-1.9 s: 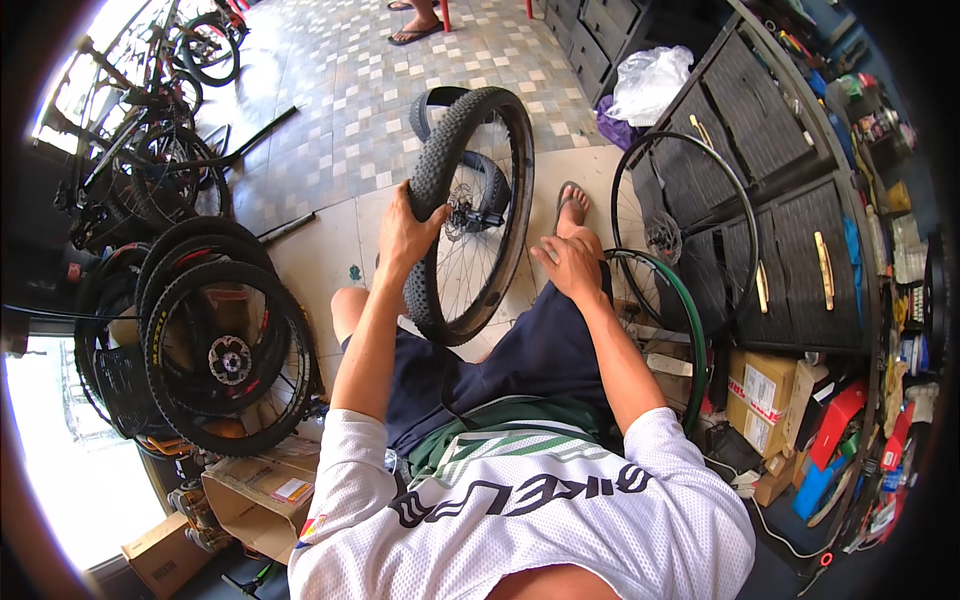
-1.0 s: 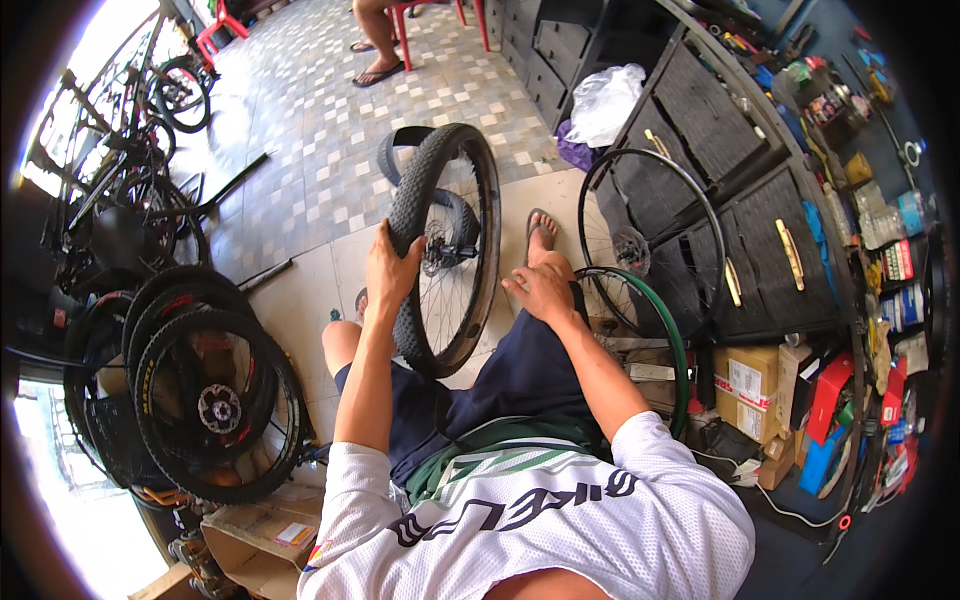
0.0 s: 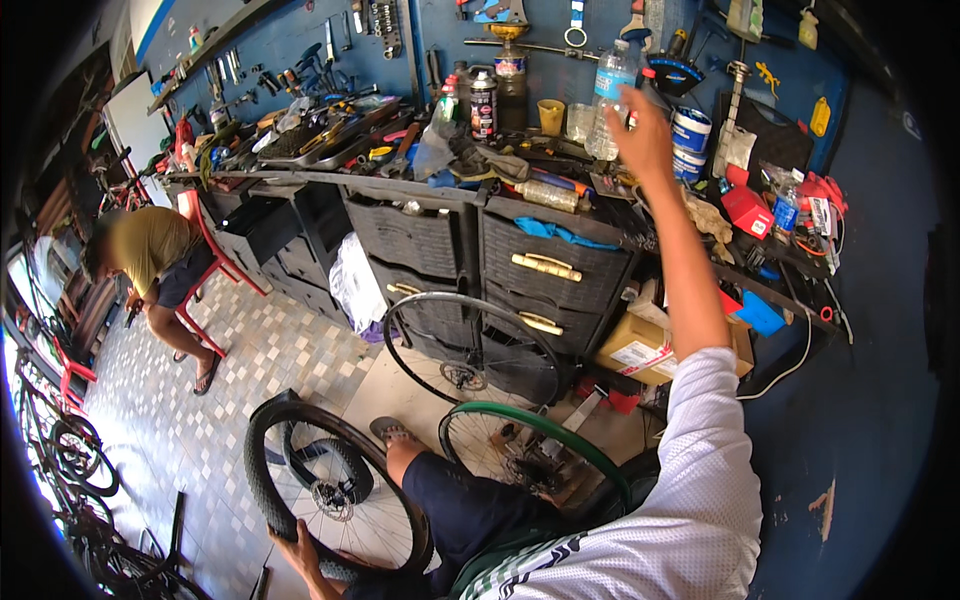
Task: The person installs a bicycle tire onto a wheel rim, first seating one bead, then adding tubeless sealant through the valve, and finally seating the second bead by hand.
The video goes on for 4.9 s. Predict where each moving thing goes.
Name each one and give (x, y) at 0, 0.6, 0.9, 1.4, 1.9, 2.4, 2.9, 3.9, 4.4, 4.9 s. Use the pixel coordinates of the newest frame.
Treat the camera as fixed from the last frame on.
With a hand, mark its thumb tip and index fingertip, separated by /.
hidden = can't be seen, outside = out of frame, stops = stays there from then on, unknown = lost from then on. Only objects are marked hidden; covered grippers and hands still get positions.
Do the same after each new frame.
black tubeless sealant bottle: (642, 127) (644, 130) (654, 125) (638, 118) (419, 482) (427, 511) (408, 480) (340, 475) (377, 399) (403, 383)
red bottle cap: (648, 73) (643, 77) (658, 76) (636, 6) (375, 447) (397, 479) (368, 422) (361, 387) hidden hidden
left hand: (303, 518)/(271, 515) (294, 530)/(279, 531) (296, 523)/(280, 525) (294, 489)/(258, 483) (442, 508)/(405, 468) (445, 533)/(413, 497) (420, 502)/(386, 484) (294, 495)/(269, 491) (341, 538)/(272, 474) (274, 551)/(277, 528)
right hand: (613, 115)/(628, 92) (639, 117)/(667, 91) (647, 109)/(676, 94) (616, 89)/(640, 55) (401, 477)/(395, 422) (394, 483)/(420, 456) (391, 483)/(388, 388) (344, 436)/(376, 350) (384, 353)/(362, 344) (423, 333)/(399, 329)

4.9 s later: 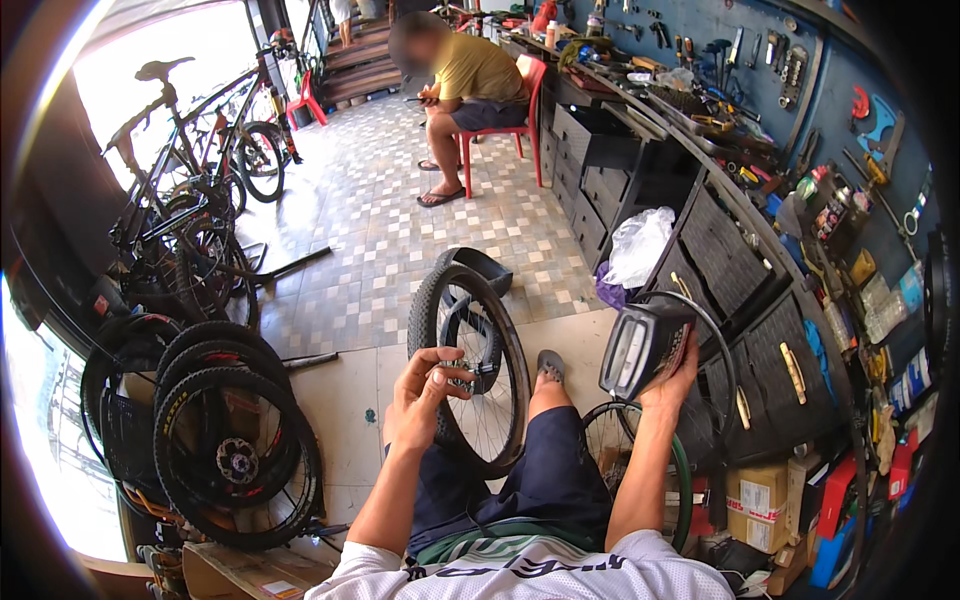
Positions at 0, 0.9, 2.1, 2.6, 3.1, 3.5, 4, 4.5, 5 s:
black tubeless sealant bottle: (645, 346) (680, 331) (652, 336) (669, 338) (581, 371) (644, 338) (667, 333) (674, 339) (657, 355)
red bottle cap: hidden (739, 300) (719, 289) (723, 308) (613, 265) (675, 260) (705, 253) (731, 261) (707, 263)
left hand: (441, 368)/(454, 352) (443, 374)/(455, 368) (447, 380)/(457, 376) (455, 378)/(467, 374) (522, 399)/(555, 394) (496, 400)/(535, 407) (458, 391)/(491, 400) (456, 399)/(481, 403) (465, 405)/(483, 408)
right hand: (695, 328)/(681, 309) (733, 315)/(730, 296) (715, 298)/(722, 280) (718, 314)/(715, 296) (630, 400)/(628, 321) (693, 348)/(648, 313) (712, 345)/(683, 316) (702, 349)/(689, 318) (690, 362)/(668, 329)

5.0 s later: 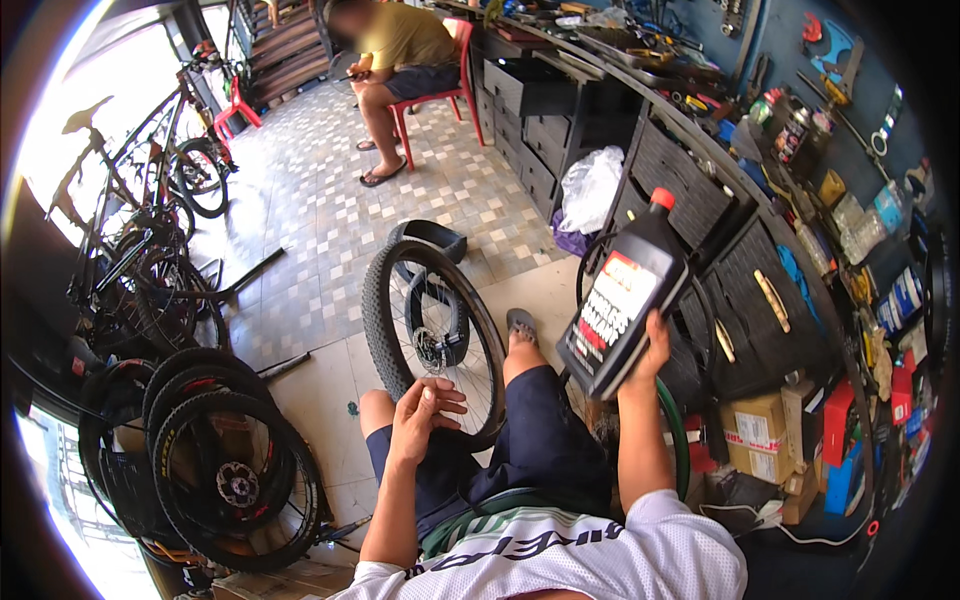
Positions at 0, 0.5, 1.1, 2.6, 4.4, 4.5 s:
black tubeless sealant bottle: (621, 303) (631, 295) (632, 272) (588, 310) (556, 346) (556, 347)
red bottle cap: (662, 199) (673, 192) (667, 185) (630, 206) (544, 268) (546, 267)
left hand: (428, 387)/(449, 386) (431, 385)/(450, 386) (436, 385)/(453, 385) (516, 380)/(517, 353) (524, 330)/(527, 314) (527, 331)/(528, 314)
right hand: (658, 306)/(629, 274) (676, 297)/(643, 268) (673, 274)/(643, 250) (629, 335)/(581, 291) (596, 325)/(589, 298) (594, 328)/(587, 302)

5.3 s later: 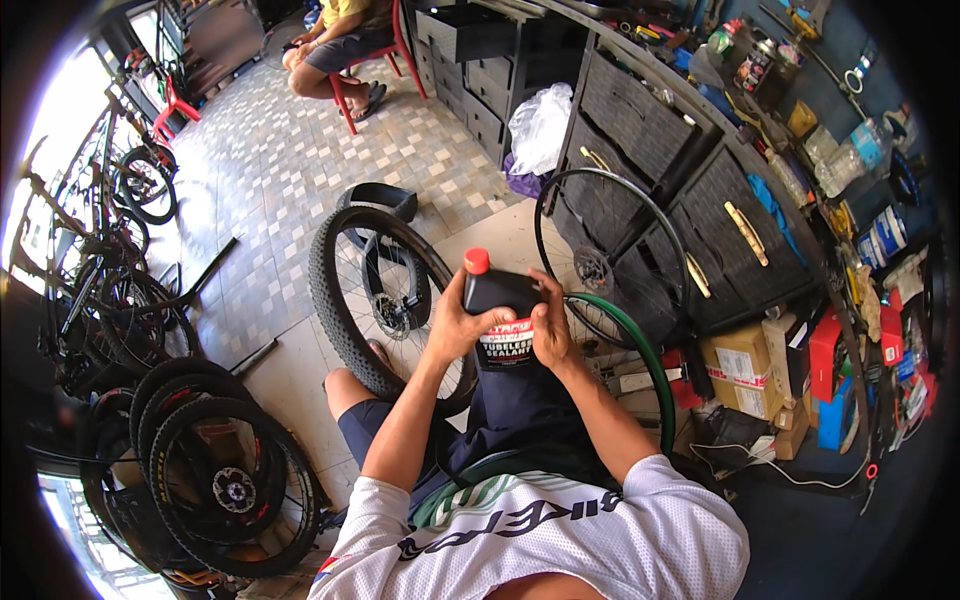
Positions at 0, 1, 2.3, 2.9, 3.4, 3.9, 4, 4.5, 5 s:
black tubeless sealant bottle: (504, 312) (523, 338) (530, 338) stops
red bottle cap: (477, 261) (506, 282) (523, 291) (529, 287) (528, 286) (536, 276) (557, 248) (809, 208) (803, 201)
left hand: (516, 315)/(488, 268) (531, 311)/(521, 296) (537, 316)/(525, 286) (547, 314)/(534, 285) (548, 313)/(536, 283) (551, 312)/(537, 283) (548, 313)/(532, 289) stops
right hand: (538, 311)/(536, 267) (491, 293)/(531, 282) (519, 315)/(517, 277) (521, 317)/(520, 269) (523, 306)/(522, 275) (528, 296)/(528, 265) (550, 277)/(549, 245) (804, 207)/(815, 209) (802, 197)/(813, 198)

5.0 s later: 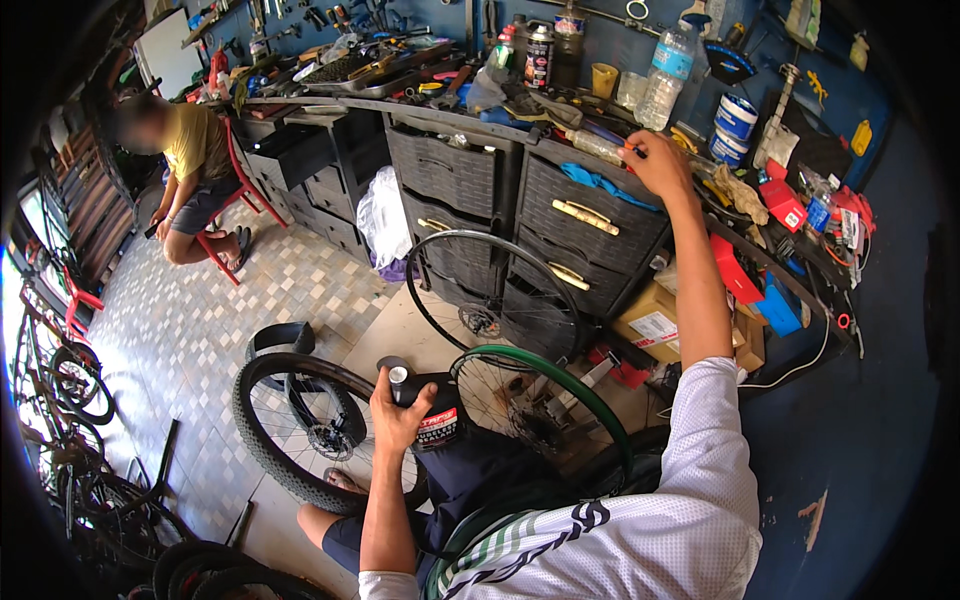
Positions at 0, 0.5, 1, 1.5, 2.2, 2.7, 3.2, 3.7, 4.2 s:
small translucent applicator bottle: (595, 147) (589, 143) (537, 168) (377, 371) stops
left hand: (434, 387)/(410, 378) (421, 395)/(403, 379) (365, 385)/(367, 367) (382, 382)/(347, 357) (383, 385)/(365, 365) (388, 385)/(368, 363) stops
right hand: (621, 151)/(634, 143) (603, 154)/(615, 136) (566, 182)/(563, 161) (402, 380)/(382, 355) (416, 395)/(396, 364) (419, 396)/(403, 376) (425, 397)/(413, 374) (419, 396)/(395, 373) (416, 397)/(386, 363)

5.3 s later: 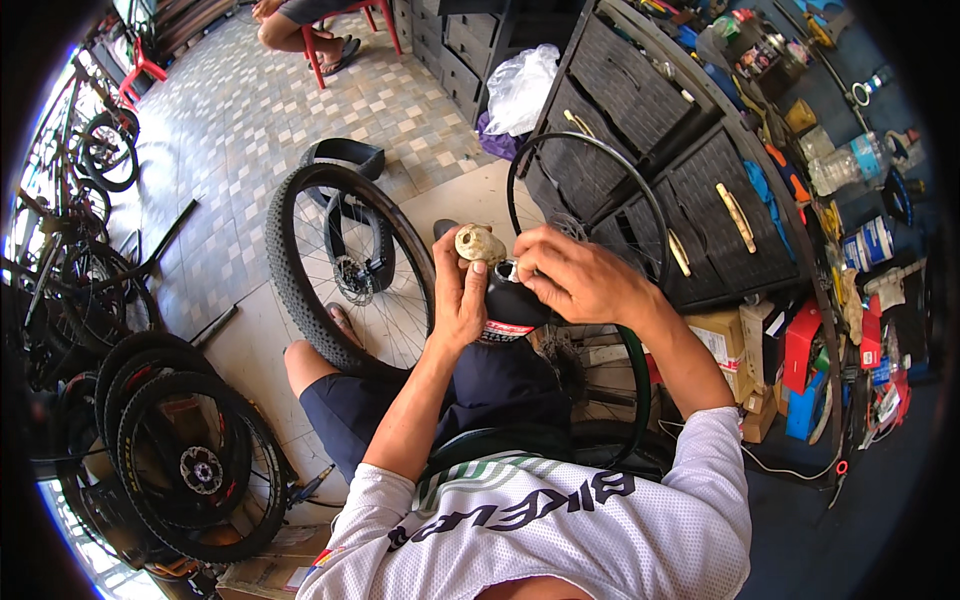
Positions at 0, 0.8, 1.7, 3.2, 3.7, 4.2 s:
black tubeless sealant bottle: (513, 304) (517, 299) (529, 248) (506, 211) (503, 204) (501, 200)
small translucent applicator bottle: (477, 244) (476, 241) (439, 241) (402, 242) stops
left hand: (479, 260)/(467, 227) (481, 255)/(466, 224) (451, 263)/(429, 223) (419, 259)/(393, 224) stops
right hand: (530, 283)/(533, 271) (531, 312)/(561, 225) (518, 270)/(532, 206) (494, 235)/(486, 172) (490, 229)/(484, 164) (489, 226)/(481, 160)

